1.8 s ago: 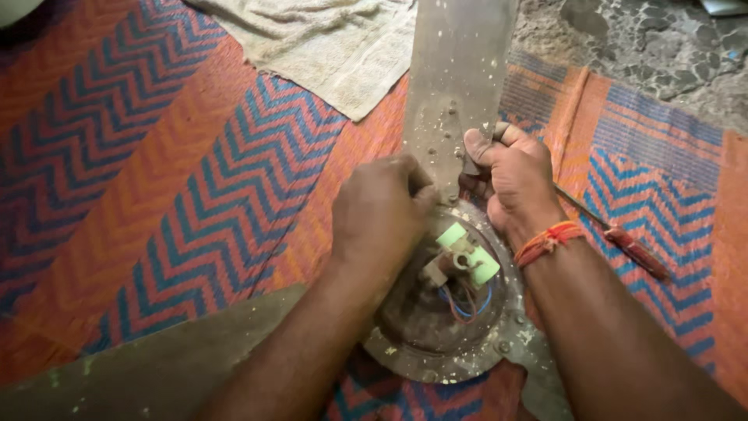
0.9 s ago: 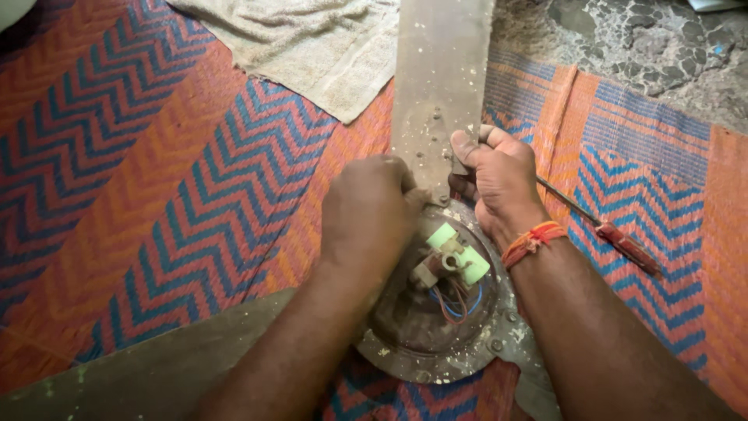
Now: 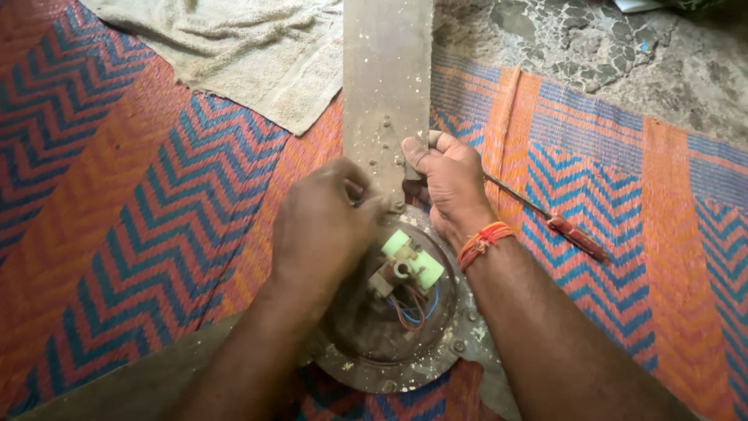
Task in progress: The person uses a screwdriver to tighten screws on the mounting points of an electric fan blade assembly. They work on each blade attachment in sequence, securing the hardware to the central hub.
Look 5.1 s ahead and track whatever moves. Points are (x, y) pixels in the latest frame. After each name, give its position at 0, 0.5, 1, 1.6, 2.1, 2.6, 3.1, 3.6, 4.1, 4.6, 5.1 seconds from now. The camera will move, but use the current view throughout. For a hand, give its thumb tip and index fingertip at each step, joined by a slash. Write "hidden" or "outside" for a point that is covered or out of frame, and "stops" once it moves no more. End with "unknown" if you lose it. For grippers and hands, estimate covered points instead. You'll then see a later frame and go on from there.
left hand: (385, 206)/(365, 196) (384, 210)/(360, 205) (379, 206)/(366, 202) (391, 217)/(384, 210) (379, 194)/(384, 192) (386, 197)/(383, 193) (385, 203)/(370, 196) (383, 207)/(362, 201) (380, 205)/(361, 200) (379, 208)/(358, 203) (387, 206)/(365, 197)

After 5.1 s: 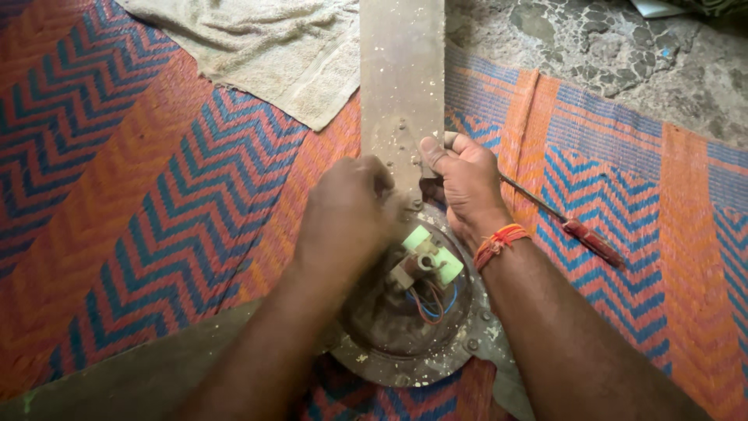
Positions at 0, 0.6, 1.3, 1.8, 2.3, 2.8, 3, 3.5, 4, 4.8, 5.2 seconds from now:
left hand: (404, 203)/(382, 193) (388, 203)/(382, 196) (394, 199)/(377, 203) (392, 197)/(385, 192) (401, 199)/(383, 196) (392, 208)/(388, 201) (393, 201)/(386, 199) (388, 196)/(382, 197) (380, 188)/(381, 193) (396, 196)/(380, 201) (387, 197)/(383, 197)

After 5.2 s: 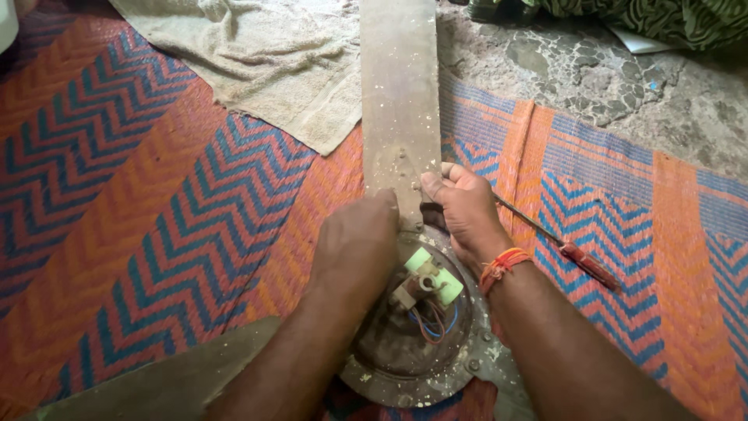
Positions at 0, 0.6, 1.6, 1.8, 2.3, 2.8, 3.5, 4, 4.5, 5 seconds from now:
left hand: (391, 221)/(387, 221) (391, 219)/(385, 218) (378, 266)/(387, 223) stops
right hand: (426, 176)/(423, 168) (427, 228)/(418, 217) (432, 240)/(416, 224) (428, 231)/(418, 220) (417, 230)/(414, 214) (416, 229)/(417, 218) (416, 224)/(421, 223) (412, 226)/(423, 227) (412, 225)/(425, 225) (411, 223)/(431, 227)

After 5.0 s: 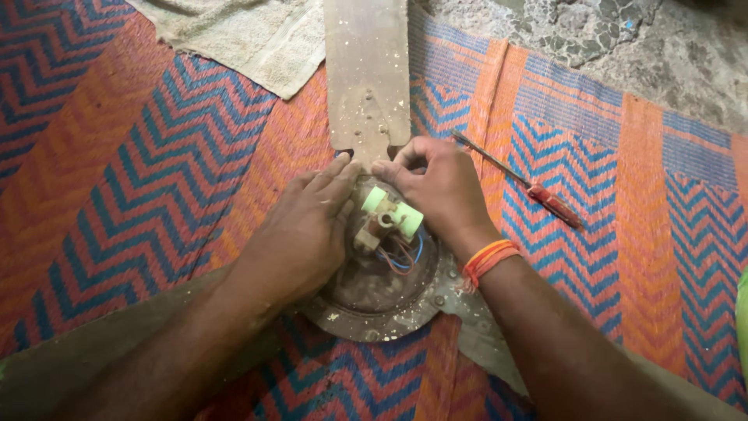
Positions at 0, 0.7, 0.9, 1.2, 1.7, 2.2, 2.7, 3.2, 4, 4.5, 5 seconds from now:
red-handled screwdriver: (521, 184) (521, 184) (521, 184) (521, 184) (521, 184) (515, 180) (507, 119) (417, 94) (400, 31) (370, 30) (352, 3)
left hand: (349, 204)/(352, 164) (350, 205)/(354, 163) (350, 204)/(352, 164) (352, 206)/(354, 164) (348, 201)/(353, 162) (350, 202)/(353, 164) (349, 202)/(355, 163) (326, 159)/(303, 128) (350, 148)/(317, 123) (369, 167)/(365, 151) (362, 159)/(362, 146)
right hand: (380, 170)/(400, 173) (381, 169)/(384, 167) (379, 171)/(401, 177) (384, 171)/(384, 166) (435, 144)/(436, 142) (524, 191)/(519, 170) (514, 125)/(505, 135) (451, 107)/(458, 78) (416, 51)/outside (394, 57)/outside (381, 43)/outside

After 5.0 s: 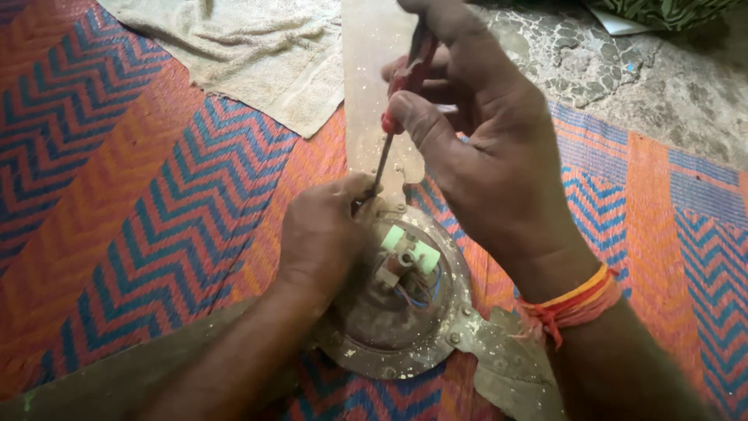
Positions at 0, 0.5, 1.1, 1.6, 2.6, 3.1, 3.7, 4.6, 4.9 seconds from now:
red-handled screwdriver: (394, 115) (370, 96) (353, 87) (393, 114) (428, 129) (438, 149) (416, 175) (415, 148) (410, 150)
left hand: (376, 198)/(376, 185) (381, 201)/(375, 189) (378, 197)/(372, 191) (370, 198)/(371, 198) (382, 207)/(375, 200) (379, 206)/(367, 196) stops
right hand: (400, 100)/(408, 4) (362, 98)/(370, 9) (357, 101)/outside (410, 124)/(411, 4) (412, 111)/(428, 8) (398, 112)/(424, 20) (428, 127)/(405, 37) (397, 113)/(402, 43) (386, 127)/(396, 34)

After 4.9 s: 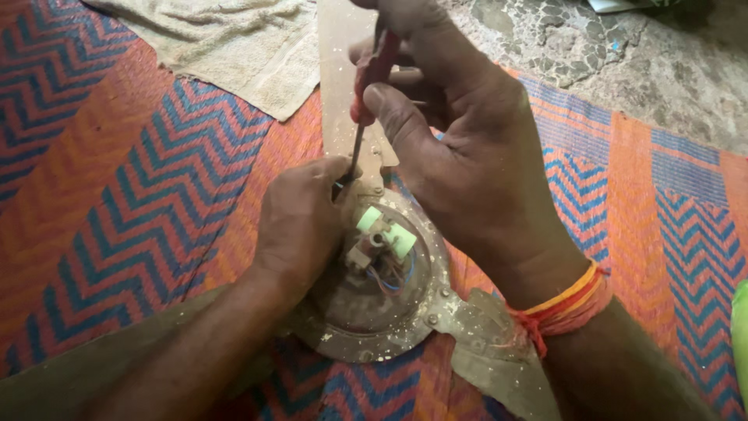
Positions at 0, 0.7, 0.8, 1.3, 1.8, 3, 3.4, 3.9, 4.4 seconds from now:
red-handled screwdriver: (365, 103) (363, 111) (367, 110) (368, 105) (362, 109) (371, 102) (382, 100) (413, 94) (419, 92)
left hand: (360, 186)/(354, 175) (342, 189)/(344, 185) (340, 189)/(342, 188) (360, 188)/(354, 179) (357, 185)/(349, 185) (360, 187)/(350, 189) (363, 182)/(351, 187) (383, 192)/(378, 180) (383, 192)/(377, 178)
right hand: (360, 98)/outside (371, 106)/(365, 12) (375, 101)/(375, 5) (366, 94)/outside (362, 103)/(358, 7) (377, 86)/outside (379, 84)/outside (404, 70)/outside (414, 71)/outside

